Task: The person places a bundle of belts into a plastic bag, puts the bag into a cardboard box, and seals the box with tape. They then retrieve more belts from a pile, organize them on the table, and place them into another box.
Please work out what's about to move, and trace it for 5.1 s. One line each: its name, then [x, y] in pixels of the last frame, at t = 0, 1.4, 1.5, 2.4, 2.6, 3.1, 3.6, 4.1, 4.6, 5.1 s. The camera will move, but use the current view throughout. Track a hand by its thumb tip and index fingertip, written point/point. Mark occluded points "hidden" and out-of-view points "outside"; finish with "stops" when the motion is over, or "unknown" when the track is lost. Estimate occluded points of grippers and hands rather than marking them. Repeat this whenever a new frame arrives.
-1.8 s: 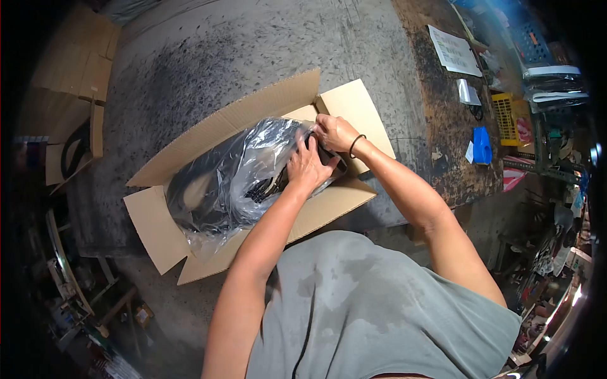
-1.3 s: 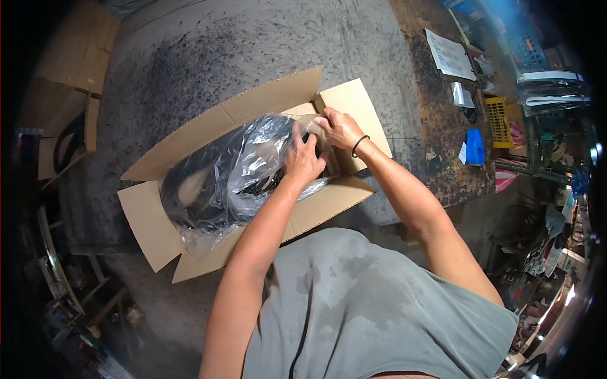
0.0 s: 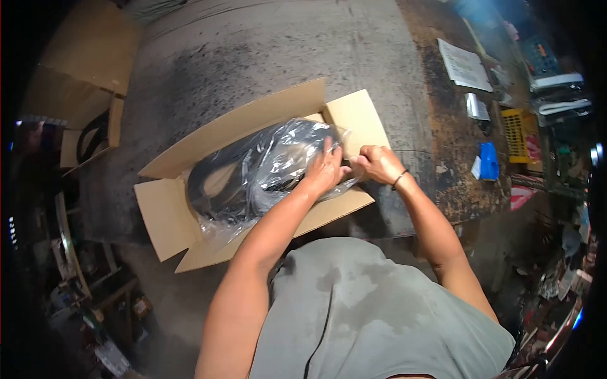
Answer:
clear plastic bag: [270, 171] [264, 178] [256, 181] [255, 179] [248, 180] [244, 177] [270, 174] [321, 167] [293, 169] [301, 166]
blue tape dispenser: [488, 162] [488, 162] [488, 162] [488, 162] [488, 162] [488, 162] [488, 162] [493, 163] [503, 168] [498, 168]
left hand: [344, 169]/[338, 148] [250, 170]/[240, 159] [210, 193]/[212, 186] [205, 220]/[205, 200] [194, 222]/[193, 205] [265, 168]/[257, 148] [270, 156]/[272, 155] [322, 164]/[281, 144] [289, 163]/[269, 169] [317, 165]/[300, 147]
right hand: [358, 158]/[364, 160] [305, 156]/[297, 143] [325, 163]/[319, 158] [330, 173]/[332, 170] [333, 170]/[329, 168] [264, 217]/[272, 213] [318, 169]/[315, 159] [480, 176]/[492, 173] [490, 171]/[496, 172] [470, 164]/[475, 165]

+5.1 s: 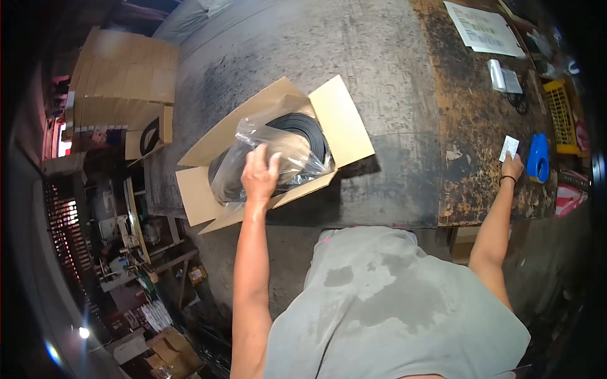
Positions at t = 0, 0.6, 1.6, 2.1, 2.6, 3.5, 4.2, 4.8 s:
clear plastic bag: [266, 156] [223, 173] [232, 168] [246, 163] [246, 162] [250, 160] [249, 163] [260, 162]
small white paper label: [509, 148] [293, 140] hidden hidden hidden hidden hidden hidden
left hand: [280, 155]/[265, 141] [268, 192]/[260, 190] [280, 206]/[288, 184] [243, 160]/[241, 155] [248, 164]/[247, 159] [260, 175]/[255, 163] [271, 197]/[267, 175] [318, 130]/[313, 114]
right hand: [504, 151]/[512, 153] [308, 136]/[311, 135] [254, 210]/[249, 183] [319, 174]/[324, 174] [316, 184]/[322, 179] [317, 187]/[319, 183] [313, 178]/[312, 177] [361, 131]/[372, 108]

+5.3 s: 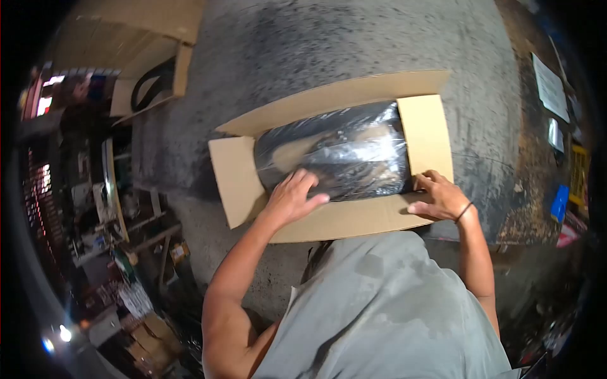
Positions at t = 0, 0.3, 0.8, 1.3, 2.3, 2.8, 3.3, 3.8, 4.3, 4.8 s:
long cardboard box: [332, 159] [333, 158] [338, 152] [341, 149] [422, 160] [430, 173] stops
clear plastic bag: [334, 153] [322, 165] [306, 183] [306, 183] hidden hidden hidden hidden hidden hidden
blue tape dispenser: [560, 203] [560, 203] [560, 203] [560, 203] [560, 203] [557, 207] [528, 210] [445, 176] stops
left hand: [323, 201]/[314, 182] [294, 212]/[286, 199] [272, 222]/[261, 196] [284, 175]/[243, 155] [372, 174]/[354, 156] [493, 186]/[492, 161] [383, 181]/[372, 154] [426, 139]/[424, 145] [444, 144]/[441, 152] [430, 128]/[427, 131]
right hand: [412, 211]/[419, 181] [419, 239]/[414, 192] [419, 217]/[417, 189] [376, 107]/[379, 78] [502, 198]/[514, 183] [551, 204]/[563, 204] [529, 218]/[535, 205] [443, 197]/[462, 167] [440, 192]/[458, 164] [446, 186]/[459, 170]

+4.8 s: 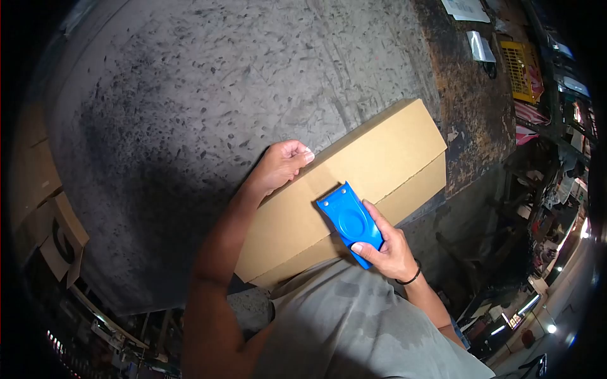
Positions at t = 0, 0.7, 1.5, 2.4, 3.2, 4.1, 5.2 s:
blue tape dispenser: [350, 222] [350, 222] [358, 229] [388, 276] [373, 255] [425, 249] [504, 138]
left hand: [311, 156]/[309, 161] [318, 166]/[322, 153] [341, 257]/[329, 225] [348, 247]/[327, 218] [368, 232]/[360, 211] [357, 245]/[361, 240] [377, 175]/[351, 161]
right hand: [355, 247]/[368, 203] [356, 247]/[366, 204] [363, 252]/[367, 204] [391, 287]/[399, 261] [374, 264]/[381, 244] [422, 260]/[437, 239] [502, 147]/[511, 137]

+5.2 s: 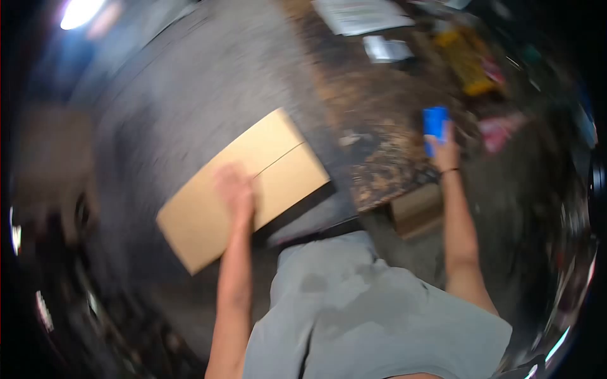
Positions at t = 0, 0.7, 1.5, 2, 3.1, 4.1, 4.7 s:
long cardboard box: [242, 189] [242, 189] [303, 251] [437, 297] [542, 231] [561, 129] [551, 67]
left hand: [253, 176]/[229, 164] [175, 269]/[185, 267] [234, 237]/[238, 226] [384, 275]/[377, 261] [540, 201]/[533, 194] [550, 115]/[546, 112] [546, 70]/[535, 59]
right hand: [429, 136]/[446, 123] [327, 157]/[330, 143] [366, 264]/[377, 251] [450, 328]/[453, 323] [535, 270]/[533, 270] [568, 154]/[566, 153] [558, 85]/[555, 83]

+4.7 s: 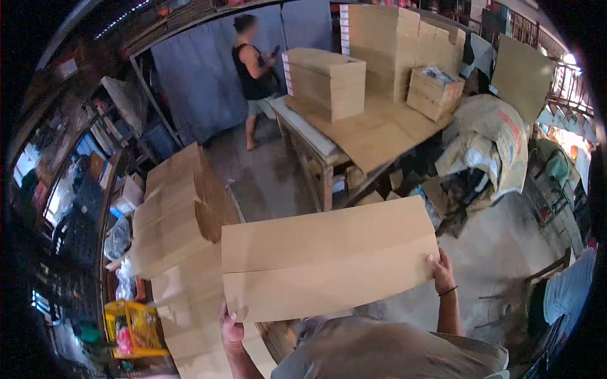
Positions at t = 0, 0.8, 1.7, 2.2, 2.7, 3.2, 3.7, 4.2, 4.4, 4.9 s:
long cardboard box: [330, 259] [286, 61] [312, 51] [313, 50] [316, 54] [324, 51] hidden hidden hidden hidden
left hand: [234, 315]/[229, 289] [219, 101]/[228, 98] [283, 46]/[296, 50] [282, 45]/[294, 49] [280, 48]/[289, 51] [295, 64]/[302, 69] [345, 138]/[345, 145] [447, 291]/[445, 297] outside unknown
right hand: [429, 256]/[428, 247] [377, 89]/[381, 91] [357, 58]/[364, 65] [349, 54]/[357, 65] [356, 68]/[358, 75] [326, 78]/[349, 79] [320, 189]/[330, 202] [349, 334]/[350, 347] [333, 374]/outside outside

